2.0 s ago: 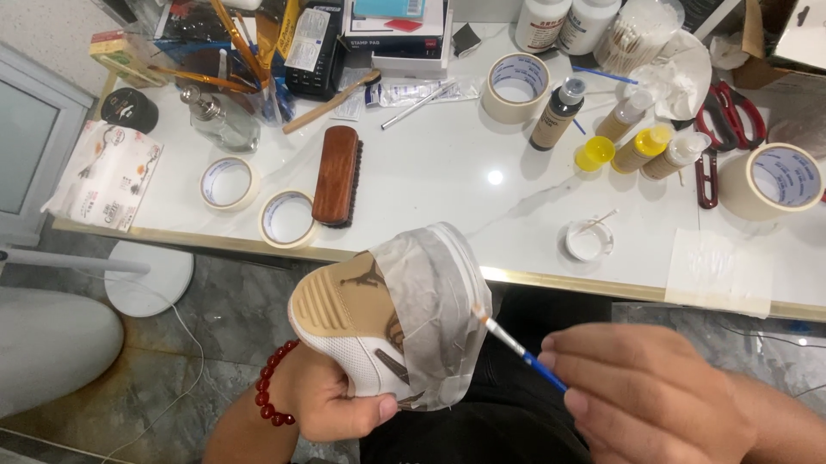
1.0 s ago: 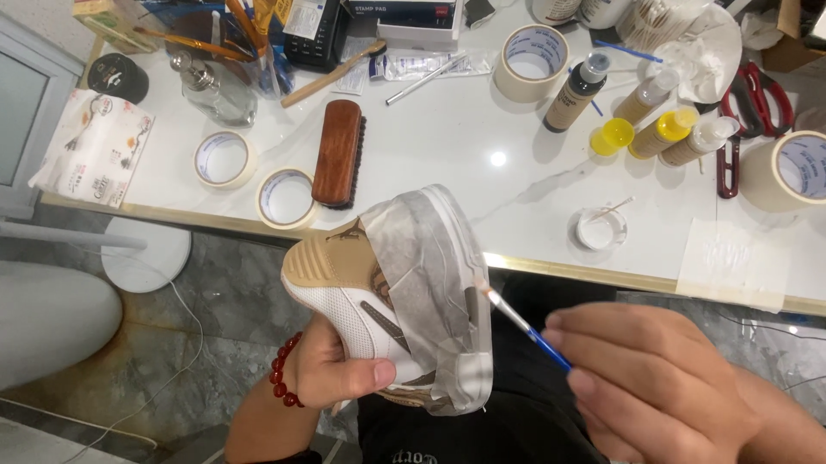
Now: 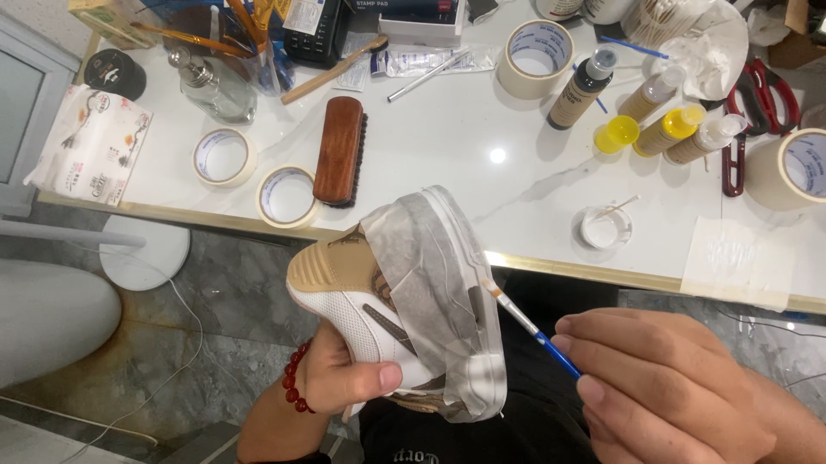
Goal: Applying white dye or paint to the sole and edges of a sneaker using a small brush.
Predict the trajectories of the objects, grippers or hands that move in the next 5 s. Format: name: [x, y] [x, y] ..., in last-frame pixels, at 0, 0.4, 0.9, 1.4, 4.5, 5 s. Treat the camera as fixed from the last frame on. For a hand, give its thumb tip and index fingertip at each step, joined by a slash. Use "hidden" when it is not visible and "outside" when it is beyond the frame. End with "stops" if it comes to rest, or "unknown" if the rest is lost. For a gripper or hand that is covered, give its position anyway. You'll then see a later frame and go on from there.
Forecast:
small blue-handled paintbrush: [568, 366] [575, 337] [545, 303] [554, 360] [560, 376] [577, 385]
left hand: [387, 373]/[413, 286] [372, 333]/[399, 269] [365, 323]/[403, 266] [393, 368]/[415, 326] unknown
right hand: [567, 382]/[583, 367] [587, 365]/[596, 343] [562, 313]/[562, 289] [558, 381]/[563, 363] [575, 395]/[577, 366] [575, 401]/[595, 384]

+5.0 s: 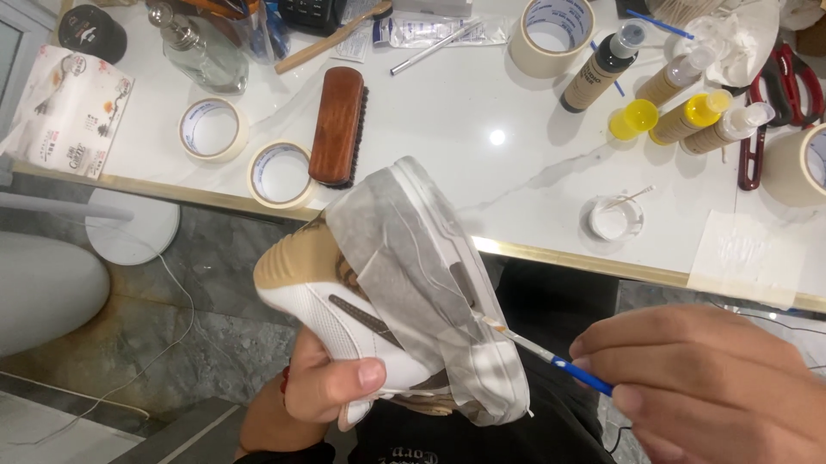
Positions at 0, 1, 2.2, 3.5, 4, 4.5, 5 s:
white and tan sneaker with masking tape: [398, 294] [397, 290] [414, 296] [419, 304] [418, 296] [419, 300] [416, 306]
small blue-handled paintbrush: [599, 384] [565, 385] [682, 290] [671, 301] [683, 330] [691, 321] [704, 249]
left hand: [370, 367]/[403, 294] [366, 346]/[386, 274] [379, 340]/[419, 259] [381, 342]/[429, 234] [380, 334]/[423, 255] [379, 339]/[424, 256] [374, 347]/[413, 281]
right hand: [595, 400]/[622, 385] [571, 411]/[584, 394] [651, 285]/[627, 282] [648, 293]/[630, 289] [635, 330]/[627, 325] [643, 325]/[633, 316] [773, 234]/[729, 221]

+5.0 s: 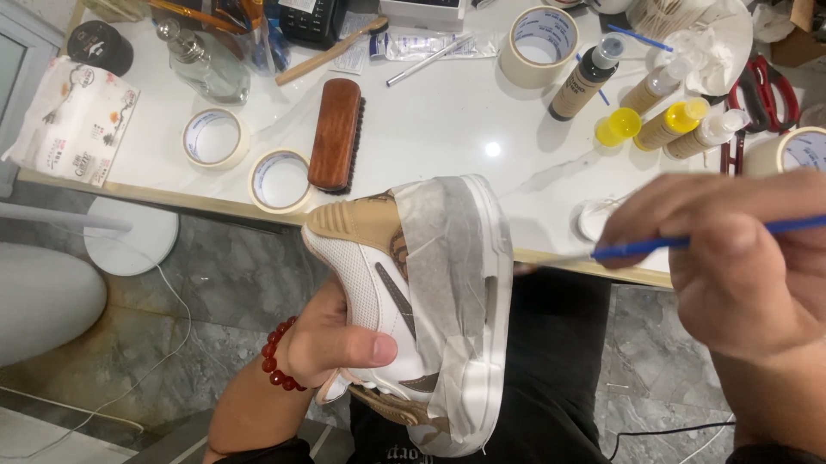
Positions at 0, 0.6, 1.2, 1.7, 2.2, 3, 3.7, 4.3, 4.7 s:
white and tan sneaker with masking tape: [416, 307] [420, 306] [418, 303] [413, 296] stops
small blue-handled paintbrush: [678, 242] [660, 238] [673, 262] [648, 351] [634, 369] [657, 368] [659, 365] [665, 363] [666, 364]
left hand: [376, 345]/[413, 284] [387, 348]/[430, 266] [383, 343]/[426, 247] [381, 333]/[419, 253] [390, 335]/[426, 266] [382, 324]/[417, 260] [377, 321]/[413, 272] [383, 323]/[415, 268] [388, 346]/[422, 289]
right hand: [734, 226]/[698, 217] [689, 224]/[655, 218] [712, 249]/[681, 238] [628, 334]/[627, 334] [621, 356]/[624, 348] [617, 350]/[614, 340] [616, 360]/[617, 344] [597, 357]/[597, 342] [611, 341]/[615, 323]

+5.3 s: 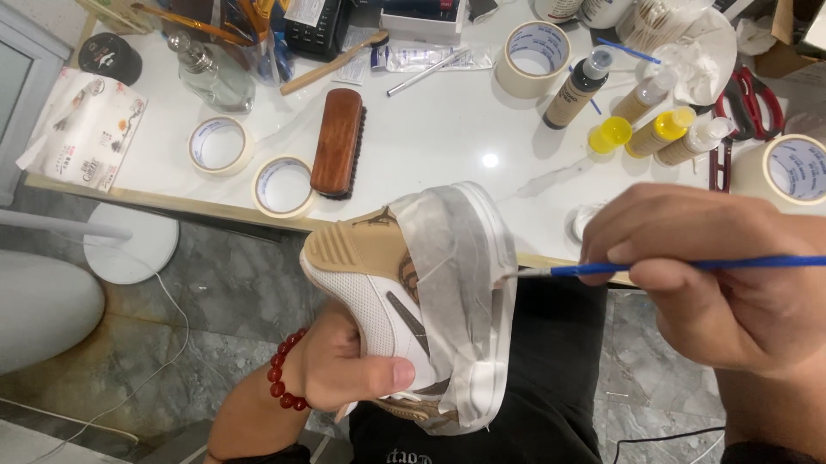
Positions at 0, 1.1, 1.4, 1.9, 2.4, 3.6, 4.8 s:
white and tan sneaker with masking tape: [416, 302] [416, 311] [406, 308] [416, 318] [421, 326] [407, 261] [437, 296]
small blue-handled paintbrush: [678, 266] [745, 156] [742, 206] [783, 140] [823, 158] outside [786, 161]
white hair dryer: hidden hidden hidden hidden hidden outside [742, 402]
left hand: [397, 371]/[419, 346] [391, 399]/[426, 360] [386, 394]/[424, 324] [389, 409]/[425, 377] [391, 420]/[450, 329] [386, 298]/[381, 224] [424, 341]/[438, 300]
right hand: [649, 263]/[633, 234] [672, 153]/[655, 152] [729, 187]/[691, 194] [686, 141]/[665, 161] [697, 179]/[666, 205] [824, 210]/outside [776, 431]/[802, 414]

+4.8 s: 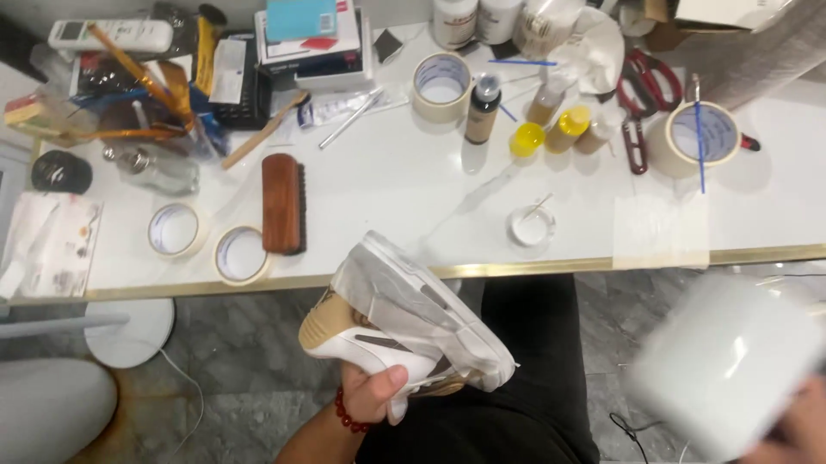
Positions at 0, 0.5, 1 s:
white and tan sneaker with masking tape: [403, 325] [357, 360] [340, 363]
white hair dryer: [729, 367] [643, 346] [544, 403]
left hand: [395, 372]/[405, 328] [349, 397]/[351, 338] [320, 404]/[311, 341]
right hand: [766, 390]/[789, 368] [594, 394]/[608, 361] outside/[545, 422]

